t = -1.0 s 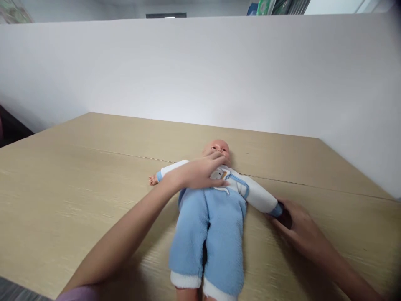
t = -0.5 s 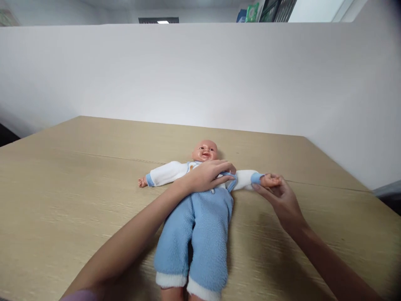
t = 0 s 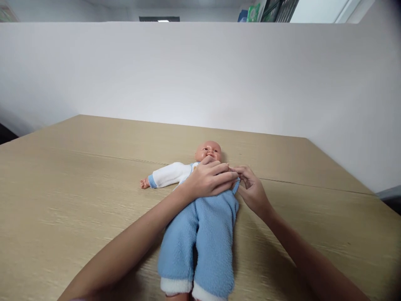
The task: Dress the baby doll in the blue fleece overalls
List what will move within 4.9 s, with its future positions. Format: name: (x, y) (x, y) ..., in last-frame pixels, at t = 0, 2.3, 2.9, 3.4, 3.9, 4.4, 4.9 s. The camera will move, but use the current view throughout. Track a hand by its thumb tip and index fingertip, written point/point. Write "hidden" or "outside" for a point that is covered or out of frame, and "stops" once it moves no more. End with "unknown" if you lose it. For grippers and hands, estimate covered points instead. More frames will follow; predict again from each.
left hand: (234, 182)/(236, 177) (220, 170)/(221, 169) (223, 171)/(222, 171) (219, 169)/(214, 164) (233, 193)/(223, 194) (230, 188)/(227, 183) (238, 194)/(241, 175)
right hand: (230, 180)/(228, 172) (234, 177)/(230, 176) (257, 194)/(259, 189) (250, 200)/(250, 194) (234, 193)/(235, 195) (234, 194)/(238, 191) (258, 202)/(259, 185)

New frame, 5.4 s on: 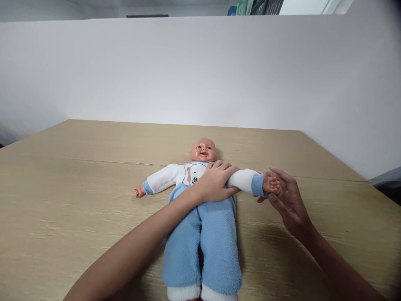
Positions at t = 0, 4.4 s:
baby doll in white top: (202, 195) (184, 190)
blue fleece overalls: (202, 222) (180, 209)
left hand: (239, 189)/(240, 176) (183, 138)/(190, 146)
right hand: (267, 194)/(269, 172) (236, 211)/(248, 217)

